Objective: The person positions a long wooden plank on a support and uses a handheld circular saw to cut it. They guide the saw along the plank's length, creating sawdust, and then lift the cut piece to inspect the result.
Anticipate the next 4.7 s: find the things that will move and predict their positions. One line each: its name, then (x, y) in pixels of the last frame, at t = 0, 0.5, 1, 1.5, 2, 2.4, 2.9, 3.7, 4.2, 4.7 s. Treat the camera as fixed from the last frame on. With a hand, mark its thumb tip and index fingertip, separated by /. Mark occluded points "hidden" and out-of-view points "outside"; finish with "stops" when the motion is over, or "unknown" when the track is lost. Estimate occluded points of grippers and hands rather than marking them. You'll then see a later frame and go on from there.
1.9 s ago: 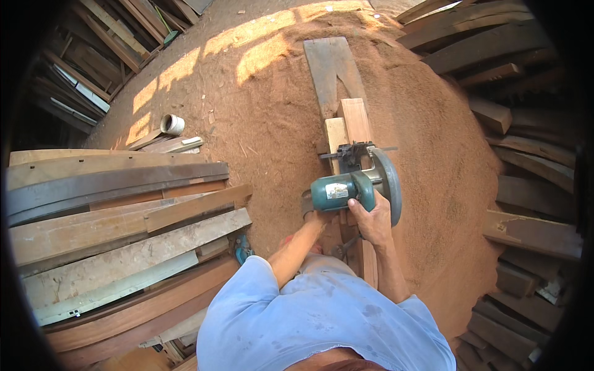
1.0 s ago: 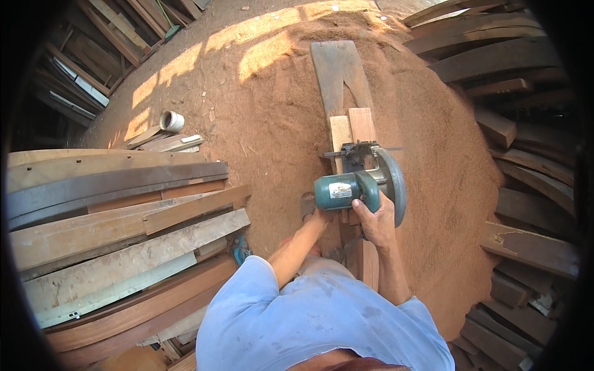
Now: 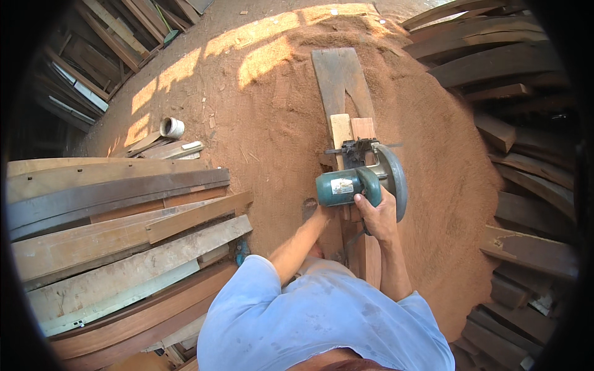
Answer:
teal handheld circular saw: (361, 182) (359, 175) (358, 174) (359, 171) (357, 166) (357, 162) (358, 158) (355, 150) (355, 144) (354, 138)
left hand: (347, 191)/(348, 185) (346, 189)/(349, 184) (347, 184)/(350, 179) (344, 184)/(349, 179) (342, 179)/(348, 173) (342, 174)/(348, 168) (343, 172)/(346, 166) (342, 162)/(346, 159) (342, 161)/(345, 154) (342, 154)/(344, 148)
right hand: (357, 194)/(359, 190) (353, 190)/(356, 180) (353, 187)/(355, 179) (353, 185)/(355, 174) (353, 176)/(354, 171) (353, 171)/(354, 166) (352, 164)/(354, 161) (349, 152)/(351, 150) (350, 148)/(351, 144) (350, 139)/(351, 138)

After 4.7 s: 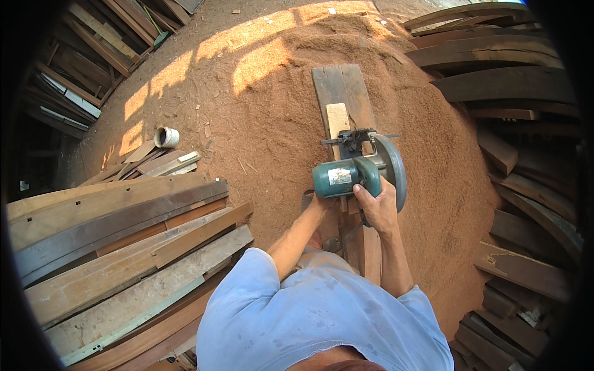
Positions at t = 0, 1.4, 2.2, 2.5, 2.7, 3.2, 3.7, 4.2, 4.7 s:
teal handheld circular saw: (359, 172) (357, 151) (355, 110) (403, 148) (433, 204) (408, 314) outside (291, 334) (286, 310)
left hand: (345, 182)/(347, 174) (343, 162)/(343, 153) (334, 128)/(333, 121) (364, 156)/(365, 140) (376, 190)/(382, 171) (376, 226)/(379, 212) (382, 209)/(381, 193) (386, 234)/(390, 217) (379, 264)/(383, 256)
right hand: (357, 185)/(357, 179) (355, 162)/(354, 154) (355, 118)/(356, 105) (415, 164)/(414, 160) (435, 221)/(435, 217) (404, 328)/(404, 324) outside (295, 337)/(290, 335) (293, 311)/(287, 308)

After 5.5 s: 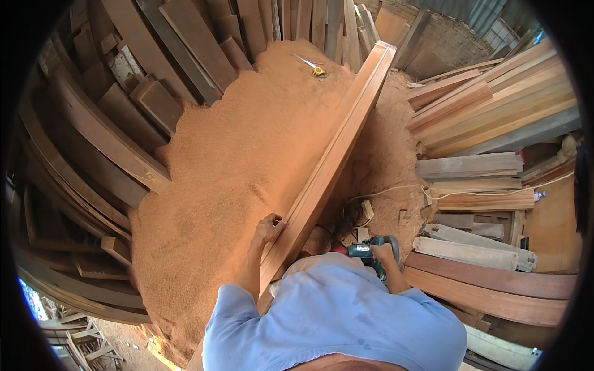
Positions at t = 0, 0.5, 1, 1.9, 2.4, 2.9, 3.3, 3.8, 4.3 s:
teal handheld circular saw: (374, 250) (389, 235) (399, 220) (416, 171) (405, 146) (399, 142) (403, 143) (402, 136) (408, 127)
left hand: (285, 223)/(278, 217) (304, 192)/(292, 193) (304, 180)/(294, 185) (348, 124)/(341, 123) stops
right hand: (372, 247)/(374, 253) (388, 233)/(389, 239) (392, 220)/(395, 226) (407, 172)/(411, 178) (401, 150)/(406, 154) (395, 146)/(398, 149) (400, 145)/(404, 149) (399, 137)/(402, 140) (403, 130)/(405, 133)

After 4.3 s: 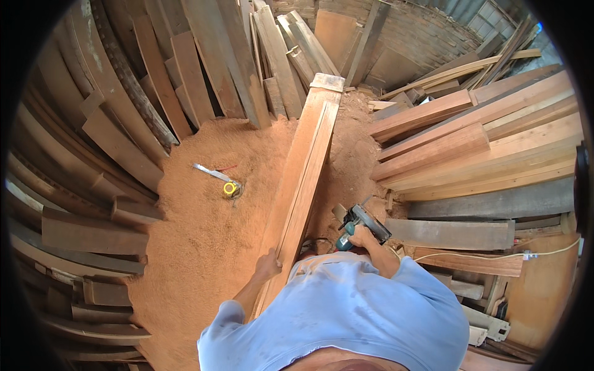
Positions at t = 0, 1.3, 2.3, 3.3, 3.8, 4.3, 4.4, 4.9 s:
teal handheld circular saw: (360, 226) (381, 180) (370, 119) (371, 111) (371, 113) (368, 106) (367, 107) (369, 111)
left hand: (279, 265)/(272, 256) (303, 162)/(293, 163) (309, 153)/(304, 159) (310, 152)/(303, 160) (313, 148)/(303, 160) stops
right hand: (351, 238)/(356, 234) (372, 190)/(378, 189) (366, 124)/(368, 124) (372, 116)/(376, 116) (371, 115)/(375, 114) (370, 111)/(373, 110) (369, 111)/(372, 110) (370, 114)/(375, 114)

